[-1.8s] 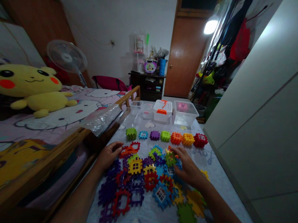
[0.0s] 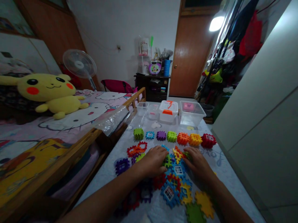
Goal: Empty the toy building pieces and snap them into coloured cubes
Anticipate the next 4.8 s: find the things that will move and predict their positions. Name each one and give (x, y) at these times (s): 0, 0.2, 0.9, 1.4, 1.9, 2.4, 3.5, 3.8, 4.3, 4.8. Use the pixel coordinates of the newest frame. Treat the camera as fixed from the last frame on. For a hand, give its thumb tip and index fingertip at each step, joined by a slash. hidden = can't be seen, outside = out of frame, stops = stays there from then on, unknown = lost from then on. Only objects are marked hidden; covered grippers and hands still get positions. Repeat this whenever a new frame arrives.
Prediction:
green window tile: (168, 161) (169, 160) (139, 130) stops
left hand: (165, 170)/(170, 158) (166, 168)/(169, 159) (136, 134)/(140, 127) (136, 136)/(141, 128) (138, 137)/(143, 128) (157, 152)/(159, 148) (136, 160)/(141, 153) (139, 163)/(144, 156) (138, 159)/(144, 156) (141, 156)/(143, 157)
right hand: (185, 158)/(183, 151) (186, 157)/(184, 151) (186, 157)/(185, 148) (186, 157)/(185, 148) (186, 158)/(185, 149) (191, 158)/(185, 150) stops

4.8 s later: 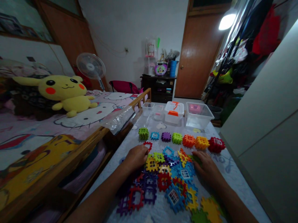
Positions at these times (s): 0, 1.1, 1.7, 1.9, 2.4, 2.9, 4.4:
solid lime green tile: hidden (146, 156) (153, 150) (158, 154) (161, 155) (163, 150) (172, 163)
lime green cut-out tile: (159, 157) (159, 157) (159, 157) (160, 157) (161, 157) (163, 152) (173, 164)
left hand: (145, 156)/(147, 157) (147, 163)/(147, 155) (154, 158)/(157, 145) (158, 161)/(161, 151) (158, 163)/(163, 152) (163, 158)/(167, 146) (170, 173)/(177, 146)
right hand: (195, 161)/(191, 154) (195, 161)/(191, 154) (195, 161)/(191, 154) (195, 161)/(191, 154) (195, 161)/(191, 154) (195, 161)/(191, 154) (180, 172)/(175, 156)

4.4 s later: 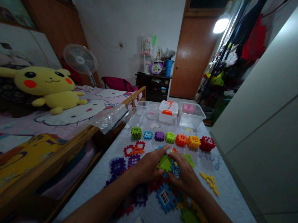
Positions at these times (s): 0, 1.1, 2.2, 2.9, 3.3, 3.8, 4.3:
solid lime green tile: (165, 163) (167, 161) (167, 144) (169, 135) (168, 135) (169, 135) (171, 135)
lime green cut-out tile: (165, 164) (167, 163) (167, 146) (169, 138) (169, 137) hidden hidden
left hand: (162, 173)/(170, 146) (166, 160)/(168, 157) (151, 153)/(152, 145) (125, 144)/(125, 142) stops
right hand: (172, 172)/(168, 156) (173, 170)/(170, 158) (168, 151)/(167, 140) (171, 140)/(171, 133) (169, 140)/(168, 128) (160, 142)/(157, 130) (159, 142)/(156, 132)

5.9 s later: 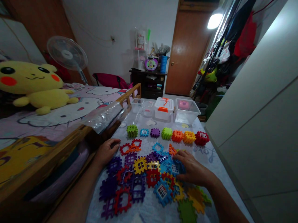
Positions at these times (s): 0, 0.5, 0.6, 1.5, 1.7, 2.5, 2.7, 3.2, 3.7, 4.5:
blue tile with white window: (174, 168) (174, 168) (174, 168) (176, 166) (176, 165) (175, 168) (177, 166) (178, 166) (176, 154) (143, 131)
right hand: (179, 178)/(173, 163) (185, 169)/(178, 164) (186, 169)/(179, 165) (181, 172)/(179, 165) (180, 171)/(176, 163) (179, 181)/(171, 166) (182, 176)/(173, 161) (182, 174)/(175, 161) (178, 161)/(171, 149) (144, 136)/(144, 129)

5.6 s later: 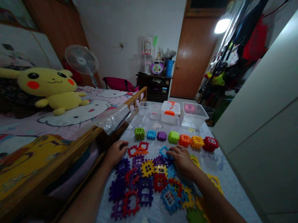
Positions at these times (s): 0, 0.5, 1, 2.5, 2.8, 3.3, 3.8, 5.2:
blue window tile: hidden hidden hidden (183, 156) (184, 161) (181, 163) (185, 161) (178, 165)
right hand: (174, 157)/(166, 154) (181, 160)/(178, 158) (179, 162)/(175, 158) (186, 160)/(184, 158) (186, 168)/(182, 159) (181, 166)/(179, 164) (190, 156)/(188, 157) (175, 166)/(174, 165)

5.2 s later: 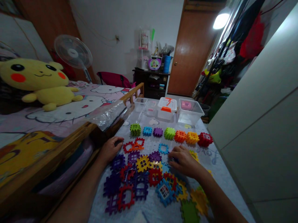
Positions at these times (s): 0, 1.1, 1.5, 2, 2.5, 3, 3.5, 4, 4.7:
blue window tile: (173, 160) (164, 148) (164, 148) (148, 128) stops
blue frame tile: (163, 149) (162, 149) (163, 149) (147, 130) stops
purple tile: (172, 165) (172, 165) (172, 165) (172, 165) (172, 165) (172, 165) (170, 158) hidden hidden
right hand: (170, 161)/(169, 160) (165, 154)/(163, 146) (165, 154)/(164, 148) (150, 134)/(151, 127) (147, 133)/(147, 126) (169, 147)/(165, 140) (173, 162)/(168, 160) (160, 164)/(158, 164) (163, 168)/(161, 156)

